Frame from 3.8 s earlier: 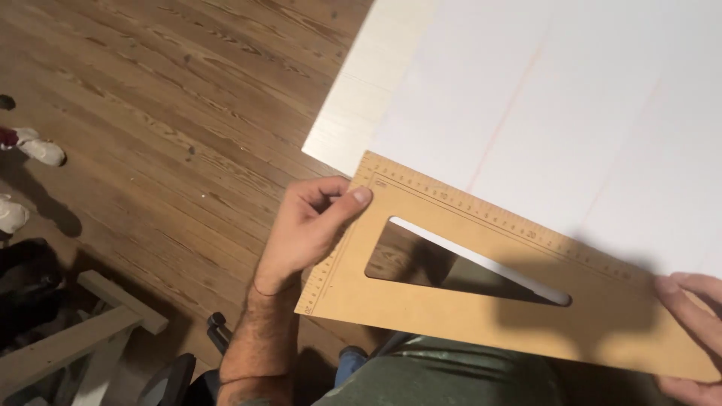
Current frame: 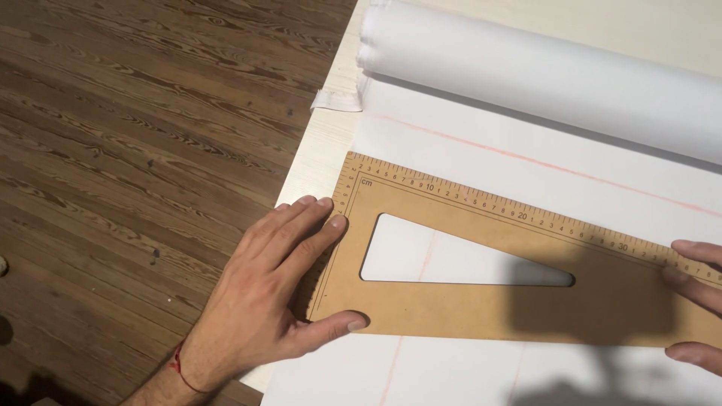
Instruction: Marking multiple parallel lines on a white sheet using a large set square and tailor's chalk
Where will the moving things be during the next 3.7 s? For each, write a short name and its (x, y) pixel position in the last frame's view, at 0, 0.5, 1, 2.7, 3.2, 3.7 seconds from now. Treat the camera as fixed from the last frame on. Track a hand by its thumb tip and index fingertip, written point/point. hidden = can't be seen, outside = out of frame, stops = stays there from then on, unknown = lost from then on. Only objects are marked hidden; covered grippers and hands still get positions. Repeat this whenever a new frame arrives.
large tan set square: (508, 235) (492, 242) (499, 233) hidden (505, 301) (527, 298)
left hand: (362, 324)/(339, 223) (354, 346)/(336, 227) (353, 346)/(329, 222) outside outside outside/(400, 402)

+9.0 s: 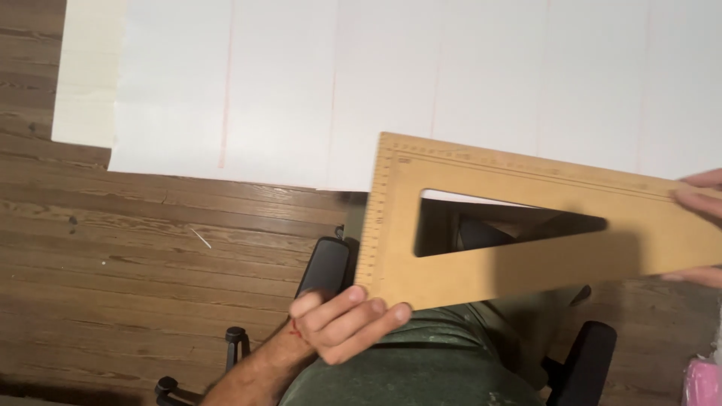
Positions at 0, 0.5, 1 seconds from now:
large tan set square: (528, 188) (524, 193) (540, 200)

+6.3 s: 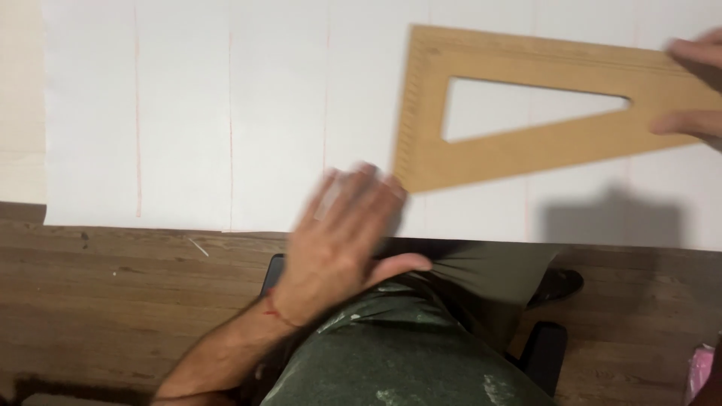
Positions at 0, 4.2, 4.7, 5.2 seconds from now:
large tan set square: (555, 70) (433, 178) (474, 114) (517, 47)
left hand: (428, 263)/(398, 189) (305, 232)/(245, 164) (250, 137)/(209, 85) (266, 101)/(221, 54)
right hand: (657, 124)/(669, 46) (609, 378)/(588, 362) unknown

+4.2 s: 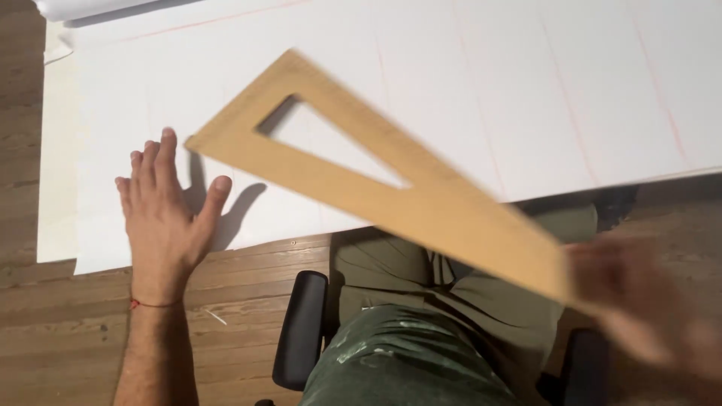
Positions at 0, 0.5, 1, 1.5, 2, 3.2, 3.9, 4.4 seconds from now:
large tan set square: (375, 138) (404, 70) (434, 0) (434, 0) (434, 0) (435, 37) (437, 37) (424, 45)
pink-red tailor's chalk: hidden hidden hidden (369, 118) (366, 89) (473, 65) (476, 58) (474, 66)
left hand: (222, 183)/(166, 133) (172, 110)/(136, 74) (190, 81)/(150, 49) (196, 83)/(140, 47) (193, 95)/(137, 63) (338, 141)/(315, 146) (341, 142)/(323, 122) (335, 130)/(316, 114)

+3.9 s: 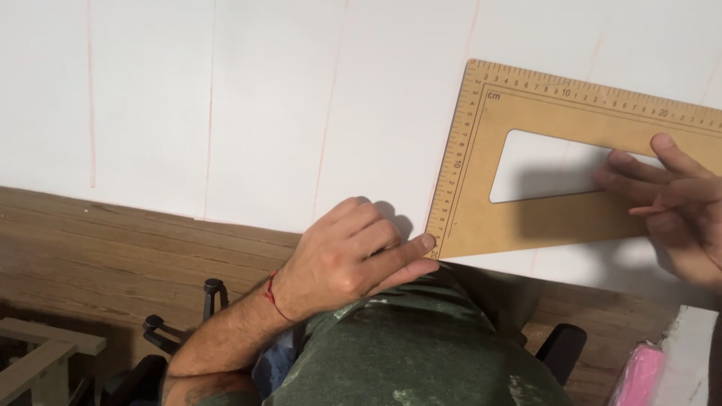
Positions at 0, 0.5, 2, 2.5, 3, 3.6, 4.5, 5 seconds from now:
large tan set square: (609, 126) (586, 129) (612, 138) (613, 124) (609, 124) (615, 118) (611, 122) (615, 128)
pink-red tailor's chalk: (646, 210) (634, 215) (716, 172) (719, 164) (709, 161) outside (712, 162) outside
left hand: (432, 267)/(422, 238) (435, 262)/(422, 234) (439, 263)/(428, 242) (433, 258)/(433, 240) (435, 261)/(432, 245) (438, 259)/(435, 244) (440, 272)/(430, 253) (443, 275)/(434, 253)
right hand: (656, 210)/(652, 206) (635, 211)/(620, 233) outside outside (709, 163)/(712, 170) outside/(715, 146) (714, 162)/(694, 151) outside

